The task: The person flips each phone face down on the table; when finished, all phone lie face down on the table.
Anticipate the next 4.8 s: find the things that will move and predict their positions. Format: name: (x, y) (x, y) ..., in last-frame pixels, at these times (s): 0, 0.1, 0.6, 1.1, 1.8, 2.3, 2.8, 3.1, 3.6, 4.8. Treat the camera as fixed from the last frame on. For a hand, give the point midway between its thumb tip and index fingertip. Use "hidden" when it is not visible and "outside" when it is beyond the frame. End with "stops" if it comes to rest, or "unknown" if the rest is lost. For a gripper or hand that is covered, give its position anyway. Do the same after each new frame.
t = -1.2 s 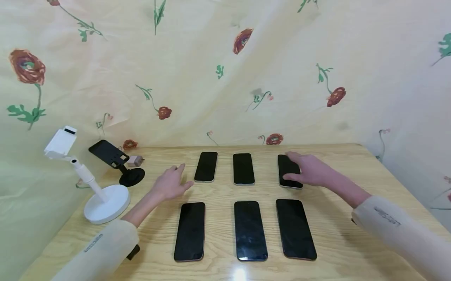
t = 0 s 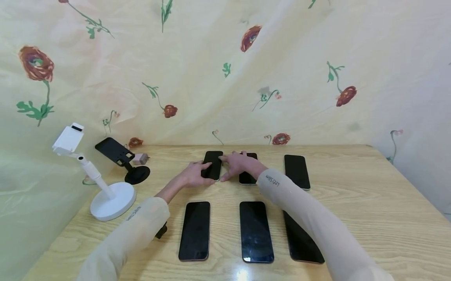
white smartphone: (212, 165) (212, 165) (212, 165) (212, 164) (211, 162) (210, 161) (207, 161) (206, 161) (203, 163) (200, 166)
left hand: (220, 171) (220, 171) (220, 171) (219, 169) (217, 168) (216, 165) (213, 163) (211, 163) (208, 163) (202, 172)
right hand: (226, 168) (226, 168) (226, 167) (225, 165) (223, 159) (218, 156) (213, 155) (211, 155) (208, 163) (208, 171)

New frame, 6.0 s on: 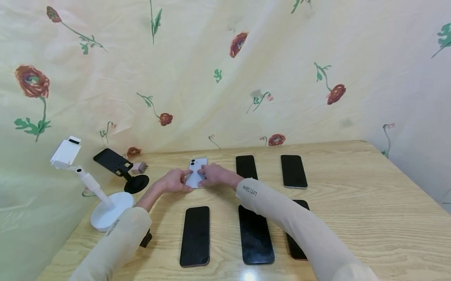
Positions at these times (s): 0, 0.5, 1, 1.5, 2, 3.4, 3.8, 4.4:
left hand: (200, 180) (198, 180) (227, 172) (249, 175) (254, 177) (254, 177) (254, 174) (253, 171)
right hand: (205, 178) (220, 166) (258, 158) (262, 167) (261, 171) (261, 170) (260, 166) (257, 161)

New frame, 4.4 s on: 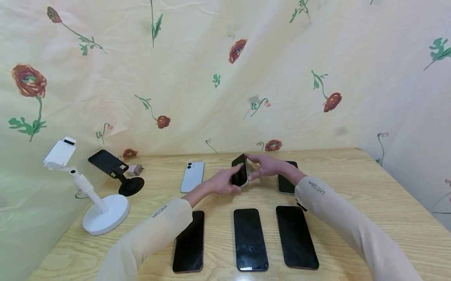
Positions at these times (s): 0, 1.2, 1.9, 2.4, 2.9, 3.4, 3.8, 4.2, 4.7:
white smartphone: (240, 171) (232, 170) (229, 172) (229, 173) (230, 174) stops
left hand: (249, 176) (240, 172) (237, 171) (236, 175) (237, 181) stops
right hand: (253, 166) (239, 162) (235, 165) (235, 170) (237, 176) stops

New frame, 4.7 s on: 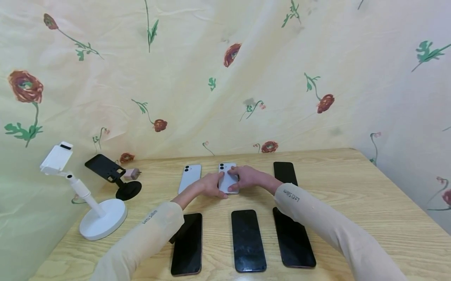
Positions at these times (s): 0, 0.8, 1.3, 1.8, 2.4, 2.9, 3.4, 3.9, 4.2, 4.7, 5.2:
left hand: (234, 184) (233, 185) (254, 179) (284, 181) (295, 185) (296, 185) (295, 185) (295, 183) (294, 182) (293, 179) (290, 173)
right hand: (235, 180) (241, 174) (282, 163) (306, 172) (301, 176) (300, 177) (301, 176) (300, 173) (300, 171) (297, 167) (293, 163)

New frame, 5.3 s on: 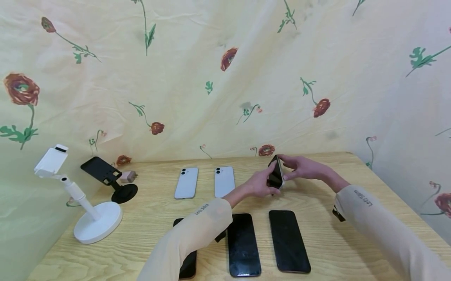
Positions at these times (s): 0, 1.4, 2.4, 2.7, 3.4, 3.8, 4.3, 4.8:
white smartphone: (276, 173) (269, 174) (269, 181) (269, 181) (269, 181) (269, 182) stops
left hand: (286, 176) (281, 178) (275, 191) (274, 190) (272, 191) (267, 188) (209, 211) (188, 249)
right hand: (287, 166) (276, 167) (272, 179) (271, 180) (271, 181) (271, 182) (256, 191) (215, 230)

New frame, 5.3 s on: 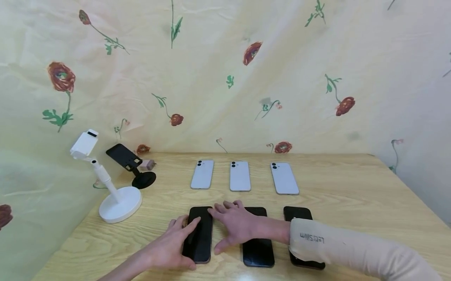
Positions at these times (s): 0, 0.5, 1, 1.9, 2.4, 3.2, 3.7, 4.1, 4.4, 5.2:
pink smartphone: (199, 234) (199, 234) (200, 236) (199, 231) (198, 228) (192, 229) (190, 228) (187, 229) (184, 228) (182, 231)
left hand: (208, 242) (206, 243) (206, 243) (205, 236) (201, 227) (197, 226) (193, 225) (190, 225) (187, 224) (184, 231)
right hand: (218, 230) (216, 232) (215, 231) (212, 222) (204, 216) (195, 218) (193, 215) (192, 219) (193, 223) (195, 228)

